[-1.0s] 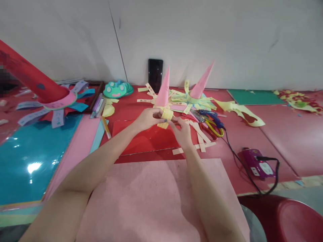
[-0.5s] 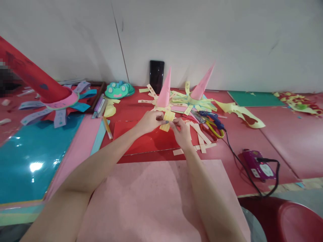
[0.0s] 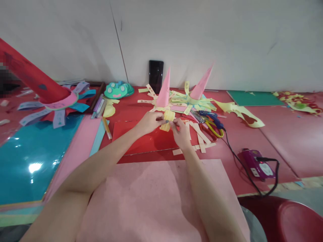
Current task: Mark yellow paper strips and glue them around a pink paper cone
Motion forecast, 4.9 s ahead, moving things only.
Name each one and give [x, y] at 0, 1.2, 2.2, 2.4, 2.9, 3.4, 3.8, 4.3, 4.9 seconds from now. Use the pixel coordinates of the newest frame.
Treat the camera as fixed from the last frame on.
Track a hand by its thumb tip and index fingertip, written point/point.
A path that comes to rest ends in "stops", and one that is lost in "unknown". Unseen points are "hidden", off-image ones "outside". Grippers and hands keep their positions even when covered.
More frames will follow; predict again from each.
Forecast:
yellow marked paper band: [169, 118] [169, 117] [171, 116] [171, 117] [170, 116] [170, 116] [168, 120] [169, 122] [164, 127]
left hand: [167, 121]/[160, 123] [166, 120]/[160, 123] [163, 119]/[164, 123] [165, 120]/[165, 122] [164, 121]/[163, 124] [165, 119]/[164, 125] [158, 115]/[158, 120] [159, 124]/[158, 126] [156, 124]/[156, 121]
right hand: [171, 121]/[172, 126] [171, 121]/[172, 124] [171, 121]/[170, 122] [171, 121]/[171, 122] [169, 122]/[169, 123] [170, 121]/[171, 125] [170, 123]/[172, 126] [173, 123]/[175, 127] [166, 128]/[169, 131]

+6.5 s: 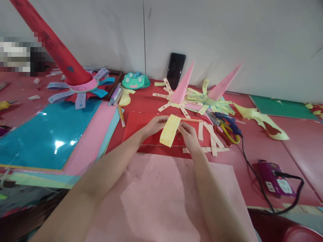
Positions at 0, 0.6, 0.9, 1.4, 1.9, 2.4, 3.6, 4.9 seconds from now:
yellow marked paper band: [170, 130] [172, 130] [175, 128] [176, 133] [176, 130] [178, 128] [180, 126] [184, 128]

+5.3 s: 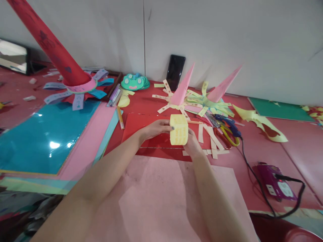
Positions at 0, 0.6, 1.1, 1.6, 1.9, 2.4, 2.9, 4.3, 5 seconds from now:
yellow marked paper band: [179, 130] [179, 130] [179, 129] [179, 129] [179, 128] [182, 128] [181, 133] [178, 133] [178, 136]

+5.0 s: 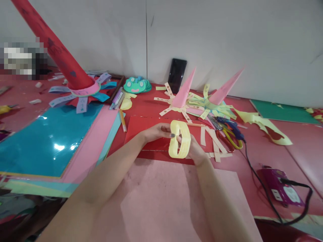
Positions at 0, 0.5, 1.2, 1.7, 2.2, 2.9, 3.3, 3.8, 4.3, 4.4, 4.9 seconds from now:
yellow marked paper band: [181, 139] [183, 135] [183, 134] [183, 133] [182, 132] [181, 136] [182, 136] [177, 132] [179, 134] [179, 134] [183, 134]
left hand: [176, 137]/[178, 135] [178, 135]/[181, 131] [178, 133]/[181, 129] [177, 132]/[180, 128] [177, 130]/[175, 129] [177, 131]/[176, 131] [177, 132]/[177, 131] [179, 130]/[181, 129] [179, 130]/[180, 128] [178, 130]/[180, 128] [178, 130]/[176, 130]
right hand: [177, 137]/[176, 137] [183, 133]/[178, 132] [181, 133]/[177, 129] [177, 134]/[177, 133] [179, 132]/[176, 129] [180, 133]/[178, 132] [178, 134]/[177, 133] [178, 132]/[180, 133] [179, 133]/[179, 132] [178, 134]/[178, 132] [179, 133]/[177, 128]

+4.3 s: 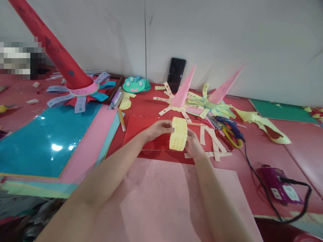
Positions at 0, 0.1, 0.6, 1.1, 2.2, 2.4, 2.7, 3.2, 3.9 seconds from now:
left hand: [178, 129]/[179, 127] [178, 129]/[179, 127] [177, 129]/[175, 129] [177, 131]/[175, 131] [177, 130]/[175, 130] [177, 130]/[174, 130] [177, 129]/[175, 130] [176, 129]/[174, 131] [175, 127]/[172, 129]

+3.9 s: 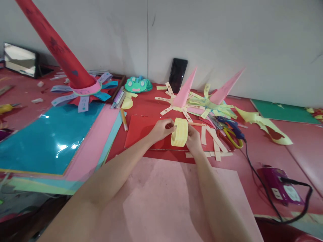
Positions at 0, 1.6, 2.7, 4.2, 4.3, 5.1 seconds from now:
yellow marked paper band: [180, 132] [177, 129] [172, 123] [130, 104] [131, 103] [136, 99]
pink paper cone with yellow base and strips: [184, 94] [184, 94] [182, 93] [189, 116] [185, 119] [179, 128]
left hand: [176, 127]/[173, 129] [178, 130]/[177, 130] [167, 117]/[167, 119] [136, 103]/[135, 102] unknown
right hand: [178, 131]/[179, 129] [179, 129]/[180, 130] [178, 99]/[191, 89] [186, 121]/[195, 106] [182, 124]/[189, 108] [201, 130]/[190, 119]

